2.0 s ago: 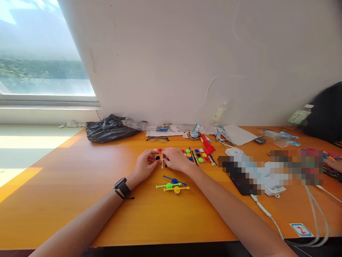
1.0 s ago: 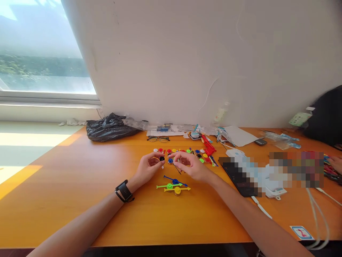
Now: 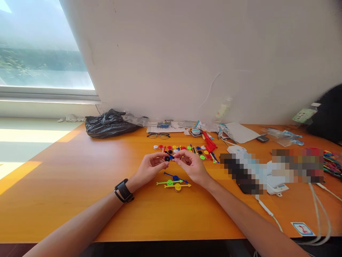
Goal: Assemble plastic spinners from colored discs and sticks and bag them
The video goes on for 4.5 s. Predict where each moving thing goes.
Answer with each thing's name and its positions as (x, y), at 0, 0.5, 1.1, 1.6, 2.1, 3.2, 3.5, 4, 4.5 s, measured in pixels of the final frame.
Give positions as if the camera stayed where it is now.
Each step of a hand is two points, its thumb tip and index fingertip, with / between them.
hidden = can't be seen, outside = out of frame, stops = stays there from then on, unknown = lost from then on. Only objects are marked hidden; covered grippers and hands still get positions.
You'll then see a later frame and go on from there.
black plastic disc: (167, 158) (169, 161) (169, 163) (167, 163) (167, 164) (168, 165) (168, 165) (173, 170) (173, 170)
black arrow stick: (170, 156) (168, 160) (168, 162) (168, 163) (168, 164) (168, 165) (168, 165) (171, 169) (173, 170)
left hand: (171, 163)/(170, 157) (173, 166)/(173, 159) (173, 167)/(174, 161) (173, 166)/(172, 162) (172, 167)/(171, 165) (172, 168)/(172, 165) (173, 168)/(172, 165) (175, 179)/(175, 168) (174, 197)/(178, 169)
right hand: (174, 159)/(174, 158) (171, 165)/(172, 162) (172, 165)/(174, 164) (173, 166)/(172, 164) (173, 167)/(171, 168) (173, 167)/(170, 167) (173, 166)/(171, 167) (177, 170)/(177, 170) (175, 169)/(174, 170)

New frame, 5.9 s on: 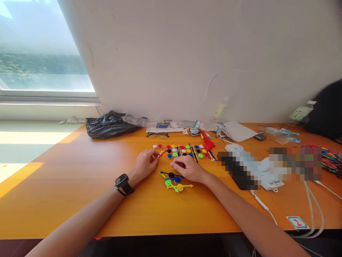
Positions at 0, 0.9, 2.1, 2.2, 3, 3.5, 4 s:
white plastic disc: (155, 146) (155, 146) (162, 152) (165, 154) stops
white arrow stick: (161, 153) (176, 156) (167, 150) (169, 155) (168, 157) (167, 157) (164, 156)
left hand: (157, 158)/(160, 159) (156, 150)/(156, 143) (170, 160)/(168, 152) (171, 162)/(171, 152) (170, 160)/(170, 155) (170, 160)/(171, 157) (169, 157)/(168, 158)
right hand: (172, 164)/(177, 170) (180, 152)/(178, 152) (174, 157)/(169, 154) (174, 158)/(169, 157) (175, 159)/(170, 158) (174, 159)/(171, 160) (192, 144)/(198, 137)

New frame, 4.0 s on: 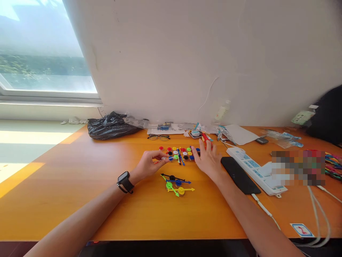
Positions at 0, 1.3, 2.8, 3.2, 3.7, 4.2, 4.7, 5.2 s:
black plastic disc: (172, 178) (172, 178) (172, 178) (172, 178) (172, 178) (172, 178) (172, 178) (161, 186)
black arrow stick: (173, 177) (173, 177) (173, 177) (173, 177) (173, 177) (173, 177) (173, 177) (163, 185)
white plastic disc: (164, 158) (168, 160) (167, 156) (167, 158) (169, 160) (174, 170) (175, 173) (165, 178)
white arrow stick: (165, 158) (171, 159) (167, 156) (169, 158) (170, 160) (172, 169) (175, 172) (162, 179)
green spinner: (169, 185) (169, 185) (169, 185) (169, 185) (169, 185) (169, 185) (169, 185) (160, 189)
left hand: (170, 160)/(169, 160) (169, 158)/(174, 157) (168, 157)/(169, 155) (169, 159)/(170, 156) (170, 160)/(171, 158) (165, 154)/(166, 155) (159, 151)/(159, 148) (163, 160)/(168, 153)
right hand: (193, 147)/(199, 140) (177, 159)/(172, 160) (185, 150)/(181, 166) (179, 157)/(171, 161) (173, 163)/(171, 158) (173, 172)/(175, 170) (179, 200)/(165, 170) (168, 189)/(158, 185)

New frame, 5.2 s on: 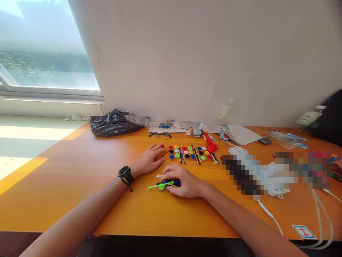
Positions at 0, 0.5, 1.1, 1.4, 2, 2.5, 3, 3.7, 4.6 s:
red plastic disc: (162, 146) (163, 149) (164, 152) (167, 155) stops
red arrow stick: (165, 153) (165, 153) (169, 151) (174, 155) (179, 159) (173, 158) (172, 159) (170, 159) (168, 157)
left hand: (164, 158)/(169, 151) (165, 156)/(167, 154) (168, 153)/(166, 154) (172, 157)/(172, 158) (171, 160)/(171, 156) (173, 161)/(174, 159) (172, 161)/(169, 161) (167, 158)/(168, 157) (167, 155)/(167, 156)
right hand: (169, 187)/(159, 182) (167, 191)/(158, 183) (175, 159)/(172, 152) (175, 158)/(172, 156) (175, 158)/(172, 159) (175, 160)/(175, 163) (174, 161)/(172, 164) (176, 159)/(173, 158) (186, 151)/(184, 169)

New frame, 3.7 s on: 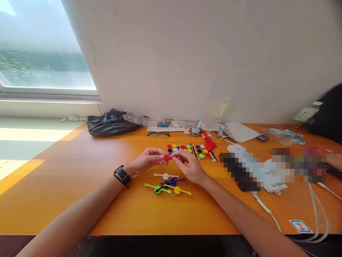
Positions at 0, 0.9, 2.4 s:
left hand: (165, 158)/(166, 156) (165, 155)/(165, 155) (175, 208)/(188, 175)
right hand: (174, 158)/(171, 157) (184, 150)/(182, 168) (186, 149)/(182, 166)

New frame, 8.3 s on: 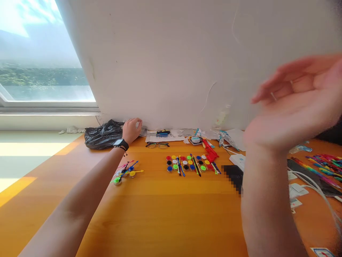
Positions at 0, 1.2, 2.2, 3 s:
clear plastic bag: (141, 130) (163, 131) (166, 113) (172, 161)
left hand: (141, 123)/(142, 122) (150, 122)/(151, 123) (166, 126)/(164, 132) (161, 156)/(166, 147)
right hand: (341, 58)/(264, 74) (179, 124)/(179, 121) (169, 126)/(171, 132) (186, 131)/(185, 122)

